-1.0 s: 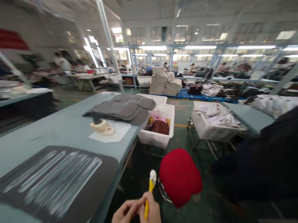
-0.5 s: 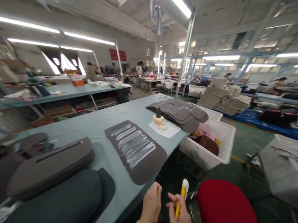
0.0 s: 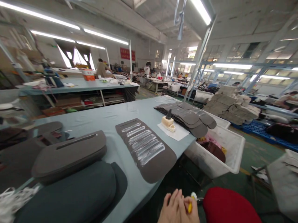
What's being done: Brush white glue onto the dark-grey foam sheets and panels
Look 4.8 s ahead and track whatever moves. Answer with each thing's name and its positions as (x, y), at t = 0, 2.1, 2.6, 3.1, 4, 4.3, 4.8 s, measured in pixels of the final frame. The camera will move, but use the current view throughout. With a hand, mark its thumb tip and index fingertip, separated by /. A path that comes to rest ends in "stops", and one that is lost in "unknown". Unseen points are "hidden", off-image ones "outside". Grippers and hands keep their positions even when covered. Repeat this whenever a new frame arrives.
yellow-handled glue brush: hidden (201, 210) (189, 208) (155, 156) (133, 121) (129, 123) (132, 117)

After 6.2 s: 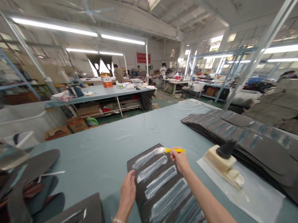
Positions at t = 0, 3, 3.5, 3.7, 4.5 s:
yellow-handled glue brush: (170, 151) (148, 153) (145, 145) (139, 151) (162, 140)
left hand: (135, 176)/(137, 173) (134, 174)/(134, 168) (132, 169)/(132, 166) stops
right hand: (172, 149)/(172, 149) (147, 152)/(148, 152) (144, 146)/(143, 146) (141, 149)/(140, 150) (162, 139)/(162, 139)

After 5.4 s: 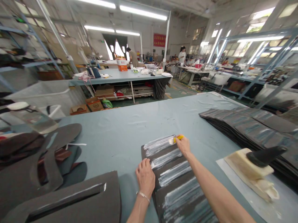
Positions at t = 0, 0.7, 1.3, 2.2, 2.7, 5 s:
yellow-handled glue brush: (176, 139) (158, 151) (163, 152) (171, 142) (166, 143) outside
right hand: (175, 139)/(173, 139) (161, 149)/(160, 150) (166, 150)/(164, 151) (173, 142)/(171, 141) (168, 143)/(166, 143) outside

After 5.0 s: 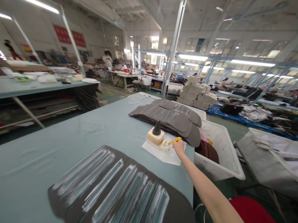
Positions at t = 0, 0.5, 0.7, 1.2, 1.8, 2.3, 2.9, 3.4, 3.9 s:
yellow-handled glue brush: (174, 141) (175, 146) (155, 154) (70, 193) (68, 197) (83, 192) (88, 194) (99, 184) (124, 160)
right hand: (175, 140)/(173, 142) (175, 147)/(174, 147) (155, 153)/(156, 153) (70, 192)/(72, 192) (68, 195)/(69, 196) (84, 192)/(84, 192) (87, 194)/(87, 194) (99, 185)/(99, 185) (123, 159)/(125, 160)

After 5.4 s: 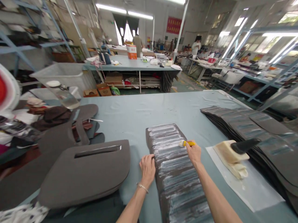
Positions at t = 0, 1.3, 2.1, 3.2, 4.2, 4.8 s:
yellow-handled glue brush: (188, 143) (165, 141) (206, 160) hidden (180, 190) (185, 186)
left hand: (153, 160)/(156, 156) (155, 156)/(158, 151) (156, 179)/(161, 171) (153, 172)/(157, 166) (167, 206)/(170, 199) (165, 209)/(170, 200)
right hand: (186, 142)/(185, 143) (167, 139)/(165, 139) (204, 159)/(202, 158) unknown

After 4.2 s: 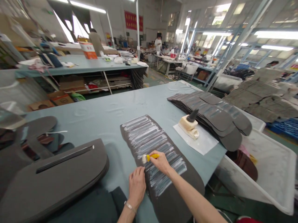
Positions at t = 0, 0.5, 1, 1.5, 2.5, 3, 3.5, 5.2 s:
yellow-handled glue brush: (151, 157) (155, 154) (171, 157) (174, 168) (180, 146) (175, 136) (177, 133) (249, 148)
dark-grey foam sheet with glue streaks: (170, 177) (170, 177) (170, 177) (170, 177) (170, 177) (167, 172) (167, 175) (211, 163)
left hand: (144, 173)/(146, 168) (142, 176)/(146, 169) (140, 178)/(142, 174) (149, 194)/(151, 192) (138, 178)/(137, 173) unknown
right hand: (155, 156)/(152, 156) (158, 152)/(156, 151) (172, 158)/(171, 156) (175, 169)/(174, 166) (178, 147)/(177, 144) (170, 142)/(171, 139) (170, 141)/(171, 138) (244, 161)/(240, 157)

